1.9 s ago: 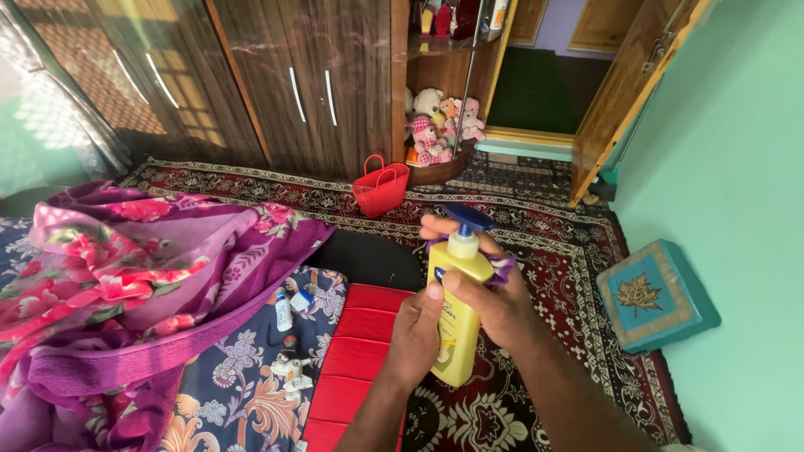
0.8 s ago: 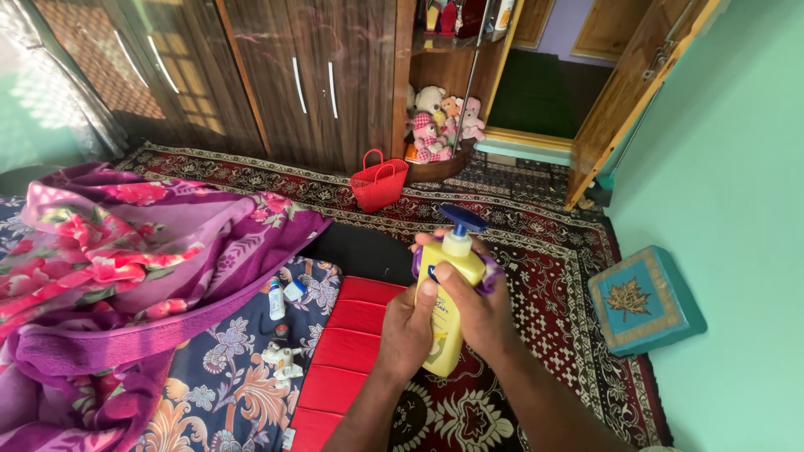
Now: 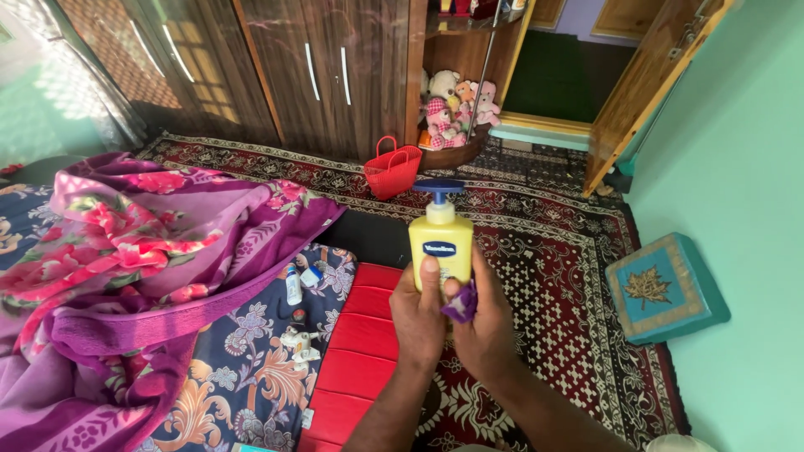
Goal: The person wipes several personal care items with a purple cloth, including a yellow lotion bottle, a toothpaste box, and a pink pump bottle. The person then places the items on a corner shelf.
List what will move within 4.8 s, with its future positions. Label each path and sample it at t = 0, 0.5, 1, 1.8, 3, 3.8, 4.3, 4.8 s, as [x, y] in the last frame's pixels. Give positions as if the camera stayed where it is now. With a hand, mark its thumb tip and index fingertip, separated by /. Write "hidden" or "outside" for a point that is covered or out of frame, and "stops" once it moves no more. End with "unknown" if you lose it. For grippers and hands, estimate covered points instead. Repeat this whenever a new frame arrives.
yellow Vaseline lotion pump bottle: [441, 257] [452, 287] [474, 276] [620, 201] [633, 54] [648, 20] [626, 11] [604, 14]
purple cloth: [461, 303] [443, 245] [513, 229] [613, 274] [659, 94] outside [649, 7] [615, 5]
left hand: [427, 257]/[451, 265] [444, 284]/[446, 302] [465, 275]/[462, 292] [610, 200]/[618, 212] [651, 57]/[647, 59] [645, 31]/[658, 36] [626, 12]/[632, 26] [611, 15]/[607, 19]
right hand: [453, 286]/[469, 245] [434, 234]/[430, 228] [531, 205]/[504, 206] [603, 248]/[603, 235] [653, 80]/[652, 81] [678, 16]/outside [650, 30]/[644, 12] [624, 7]/[602, 20]

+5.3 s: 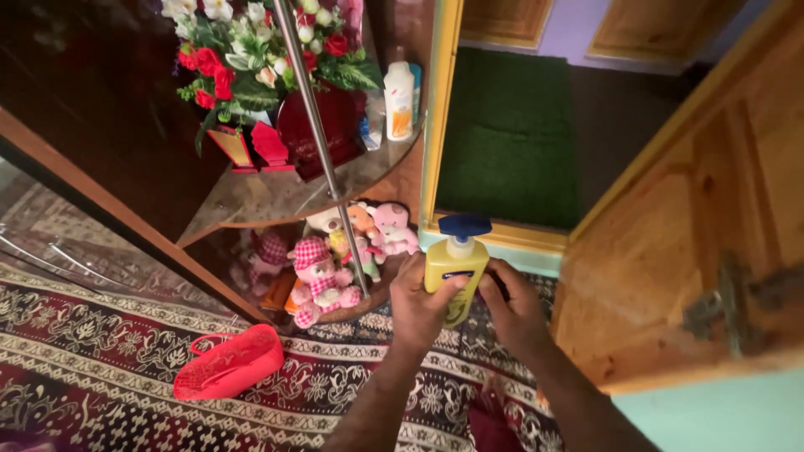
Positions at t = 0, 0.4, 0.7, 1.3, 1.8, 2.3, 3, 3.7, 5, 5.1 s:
yellow Vaseline lotion pump bottle: [456, 271] [461, 210] [426, 174] [389, 160] [376, 159] [370, 160] [379, 155] [379, 156] [378, 147] [378, 147]
purple cloth: [498, 271] [489, 214] [450, 174] [410, 151] [409, 153] [418, 147] [418, 148] [419, 153] [430, 160] [428, 163]
left hand: [468, 278]/[453, 260] [479, 208]/[464, 199] [438, 171]/[411, 159] [407, 163]/[371, 151] [396, 158]/[364, 154] [396, 152]/[361, 153] [402, 149]/[367, 152] [402, 148]/[366, 152] [404, 154]/[365, 153] [404, 154]/[366, 152]
right hand: [481, 281]/[473, 266] [468, 222]/[465, 206] [433, 176]/[431, 168] [395, 152]/[396, 143] [405, 158]/[400, 148] [409, 147]/[411, 136] [407, 148]/[409, 142] [410, 152]/[411, 149] [418, 156]/[425, 149] [418, 160]/[422, 154]

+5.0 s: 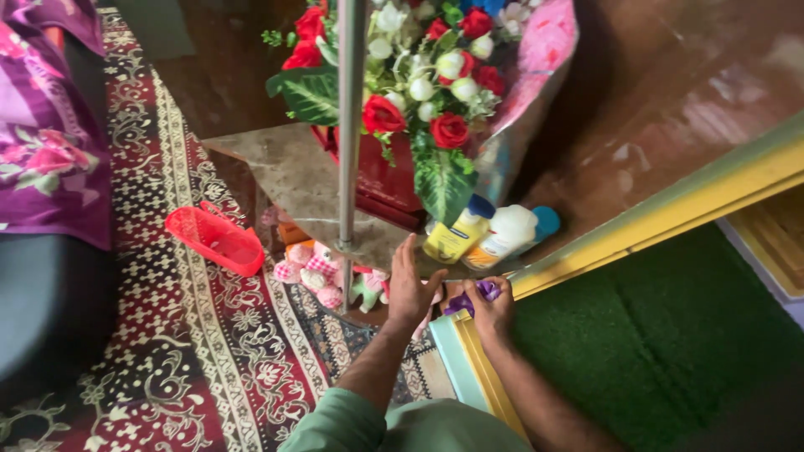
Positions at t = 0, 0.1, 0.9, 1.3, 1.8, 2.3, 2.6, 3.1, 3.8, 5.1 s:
purple cloth: [475, 296] [468, 298] [301, 328] outside outside outside outside outside outside hidden
left hand: [444, 273]/[411, 234] [442, 275]/[411, 236] [272, 353]/[235, 324] outside outside outside outside outside outside outside
right hand: [468, 282]/[484, 282] [461, 286]/[474, 283] [295, 326]/[288, 306] outside outside outside outside outside outside outside

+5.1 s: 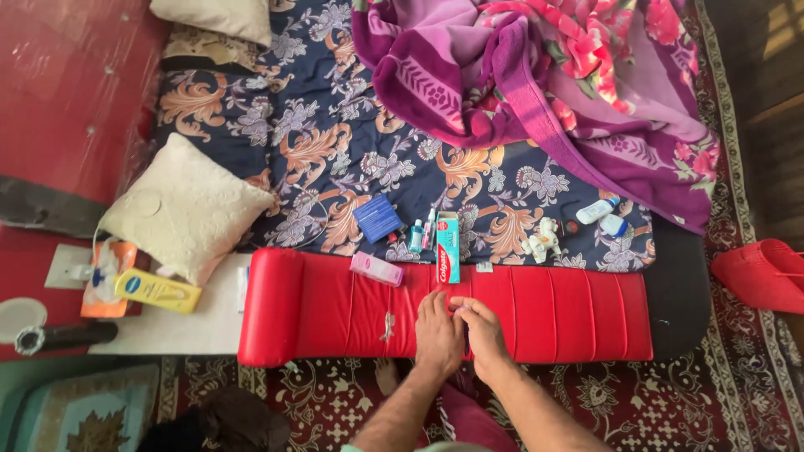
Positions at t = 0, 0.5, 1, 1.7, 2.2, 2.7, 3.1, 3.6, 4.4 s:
purple cloth: hidden hidden hidden hidden [581, 291] [584, 343] [585, 380] [677, 408] outside
teal and red Colgate toothpaste box: [447, 249] [447, 249] [447, 249] [465, 263] [489, 278] [515, 319] [523, 337] [614, 362] [667, 358]
left hand: [459, 312]/[441, 291] [440, 302]/[425, 282] [436, 300]/[423, 286] [465, 289]/[431, 262] [490, 296]/[481, 269] [498, 345]/[496, 308] [522, 348]/[524, 325] [613, 367]/[617, 341] [686, 338]/[638, 302]
right hand: [463, 308]/[452, 303] [463, 284]/[465, 295] [447, 278]/[475, 272] [455, 297]/[471, 284] [565, 273]/[555, 260] [566, 329]/[551, 315] [585, 351]/[574, 346] [672, 378]/[667, 372] outside

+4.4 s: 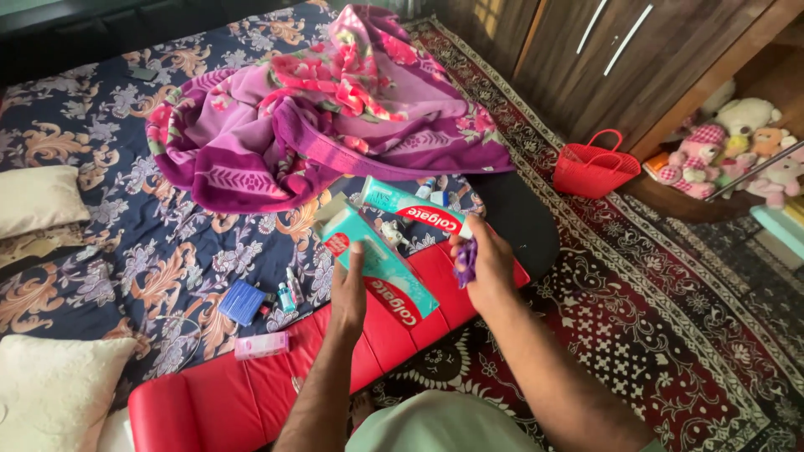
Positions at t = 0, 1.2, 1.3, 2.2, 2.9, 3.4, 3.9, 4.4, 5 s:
purple cloth: [465, 262] [453, 285] [454, 283] [470, 219] [384, 223] [443, 187] [488, 177] [405, 220] [384, 232]
teal and red Colgate toothpaste box: [379, 266] [402, 287] [402, 290] [392, 310] [392, 322] [387, 325] [352, 311] [393, 323] [388, 318]
Colgate toothpaste tube: [417, 210] [419, 219] [419, 217] [443, 252] [415, 266] [428, 249] [441, 240] [423, 274] [372, 238]
left hand: [356, 247]/[352, 240] [389, 250]/[383, 231] [388, 255]/[382, 228] [443, 272]/[444, 270] [436, 276]/[433, 262] [438, 270]/[420, 253] [437, 270]/[412, 226] [433, 277]/[436, 280] [387, 240]/[402, 248]
right hand: [472, 217]/[462, 230] [468, 247]/[452, 252] [467, 246]/[452, 253] [441, 194]/[446, 205] [394, 211]/[381, 210] [415, 188]/[423, 195] [465, 160]/[467, 177] [401, 231]/[394, 230] [392, 253]/[376, 230]

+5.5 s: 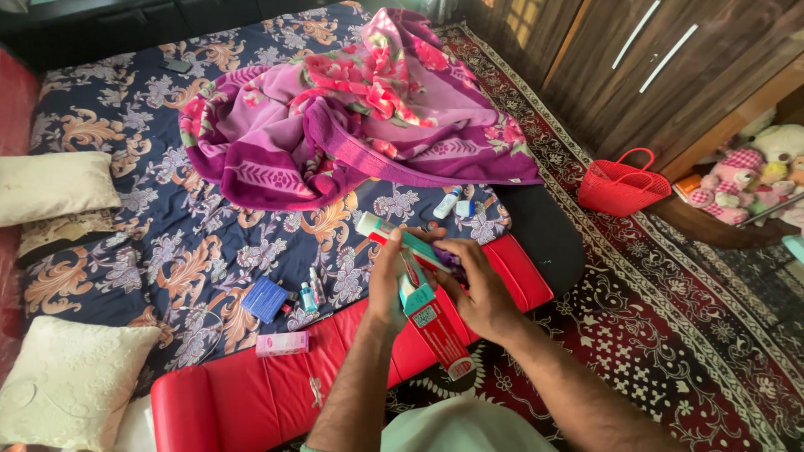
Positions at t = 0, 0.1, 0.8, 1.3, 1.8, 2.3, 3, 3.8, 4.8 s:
purple cloth: [450, 260] [458, 262] [461, 263] [486, 263] [461, 276] [515, 287] [500, 283] [484, 278] [508, 252]
teal and red Colgate toothpaste box: [433, 320] [434, 322] [445, 319] [436, 314] [436, 326] [421, 294] [418, 304] [425, 302] [460, 274]
Colgate toothpaste tube: [402, 244] [410, 241] [419, 243] [410, 253] [436, 257] [532, 250] [482, 270] [433, 279] [475, 236]
left hand: [397, 230]/[427, 234] [401, 234]/[431, 233] [419, 236]/[434, 235] [392, 237]/[402, 237] [449, 253]/[445, 246] [393, 239]/[405, 238] [408, 244]/[430, 255] [368, 237]/[414, 249] [444, 256]/[439, 220]
right hand: [441, 275]/[440, 247] [448, 272]/[445, 248] [457, 271]/[457, 241] [474, 271]/[470, 249] [448, 290]/[450, 255] [500, 272]/[496, 257] [450, 288]/[451, 271] [466, 280]/[468, 264] [493, 241]/[491, 216]

